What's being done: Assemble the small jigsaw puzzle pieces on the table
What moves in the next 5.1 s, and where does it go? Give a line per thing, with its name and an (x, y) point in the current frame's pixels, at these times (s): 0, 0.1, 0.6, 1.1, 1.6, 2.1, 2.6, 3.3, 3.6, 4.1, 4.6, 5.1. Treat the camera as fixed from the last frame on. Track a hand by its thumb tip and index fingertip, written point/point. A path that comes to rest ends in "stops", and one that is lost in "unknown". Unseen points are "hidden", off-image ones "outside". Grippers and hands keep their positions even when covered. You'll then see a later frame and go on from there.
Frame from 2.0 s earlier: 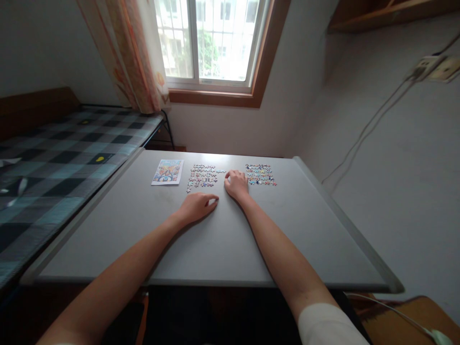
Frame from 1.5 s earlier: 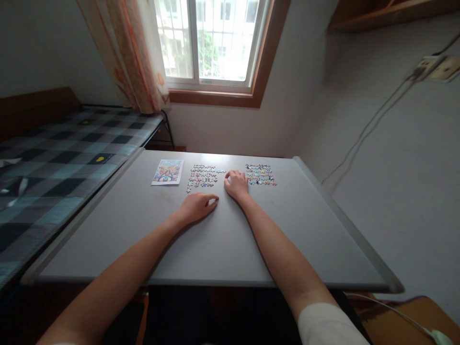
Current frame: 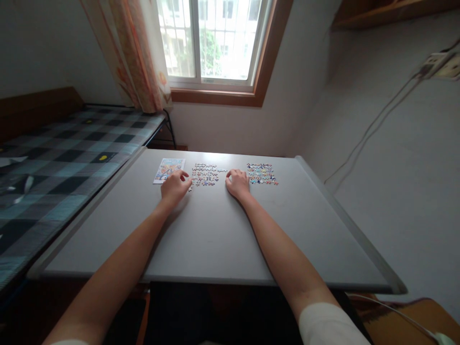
small jigsaw piece: hidden hidden (192, 184) (193, 184) (191, 181) (204, 181) (215, 175) (222, 173) (224, 175) (227, 176) (231, 177) (235, 179)
short strip of joined light-blue jigsaw pieces: (222, 171) (222, 171) (222, 171) (222, 171) (222, 171) (222, 171) (222, 171) (222, 171) (222, 171) (222, 172) (230, 182) (230, 186)
left hand: (191, 180)/(188, 178) (191, 180)/(188, 179) (194, 183)/(190, 183) (193, 183)/(190, 183) (192, 182)/(190, 182) (205, 182)/(203, 183) (198, 181)/(194, 173) (189, 190)/(188, 185) (189, 185)/(190, 182) (202, 186)/(204, 187) (224, 200)/(227, 192) (230, 199)/(228, 188)
right hand: (228, 179)/(227, 178) (228, 179)/(227, 177) (228, 178)/(227, 177) (228, 179)/(227, 177) (228, 179)/(227, 177) (212, 178)/(209, 180) (215, 175)/(214, 177) (222, 172)/(222, 174) (225, 175)/(223, 175) (225, 175)/(223, 176) (234, 179)/(232, 180) (236, 177)/(234, 179)

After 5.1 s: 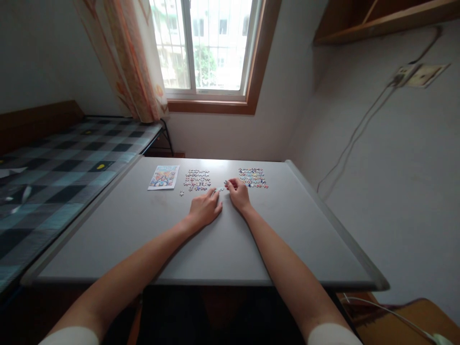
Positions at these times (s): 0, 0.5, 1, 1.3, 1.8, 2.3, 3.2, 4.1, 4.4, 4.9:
right hand: (227, 182)/(226, 184) (226, 186)/(223, 185) (223, 187)/(220, 187) (222, 187)/(220, 188) (223, 188)/(221, 189) (225, 187)/(223, 186) (225, 191)/(220, 190) stops

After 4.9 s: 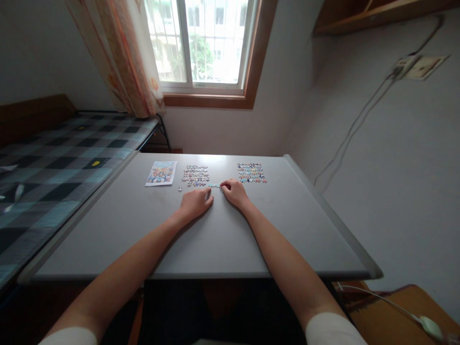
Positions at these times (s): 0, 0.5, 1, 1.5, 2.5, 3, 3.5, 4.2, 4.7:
right hand: (224, 187)/(219, 187) (222, 187)/(220, 186) (222, 187)/(218, 186) (221, 186)/(218, 185) (223, 186)/(219, 183) (219, 189)/(219, 182) (220, 189)/(219, 182) (220, 188)/(220, 180) (221, 185)/(220, 176)

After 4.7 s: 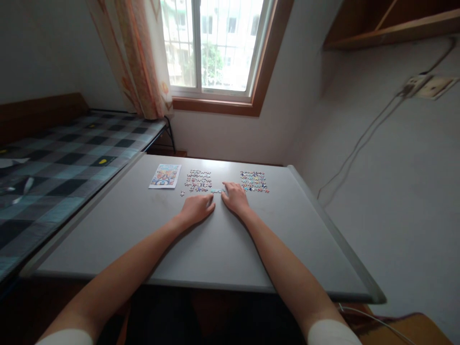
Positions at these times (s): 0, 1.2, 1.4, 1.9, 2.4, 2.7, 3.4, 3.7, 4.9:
right hand: (223, 192)/(222, 183) (218, 193)/(221, 183) (218, 193)/(220, 183) (218, 194)/(220, 187) (224, 194)/(223, 189) (225, 194)/(222, 189) (213, 174)/(212, 174) (202, 176)/(203, 175) (208, 170)/(210, 170)

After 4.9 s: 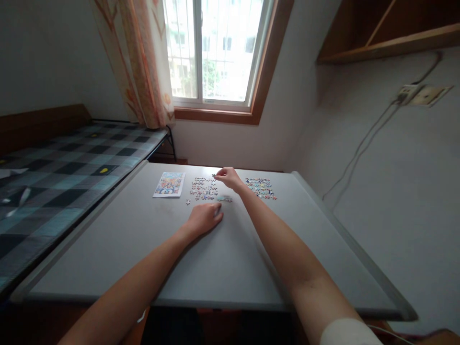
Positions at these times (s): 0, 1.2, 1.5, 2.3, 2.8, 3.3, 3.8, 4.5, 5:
small bluish jigsaw piece: (214, 176) (226, 203) stops
right hand: (214, 178)/(216, 178) (230, 205)/(229, 203) stops

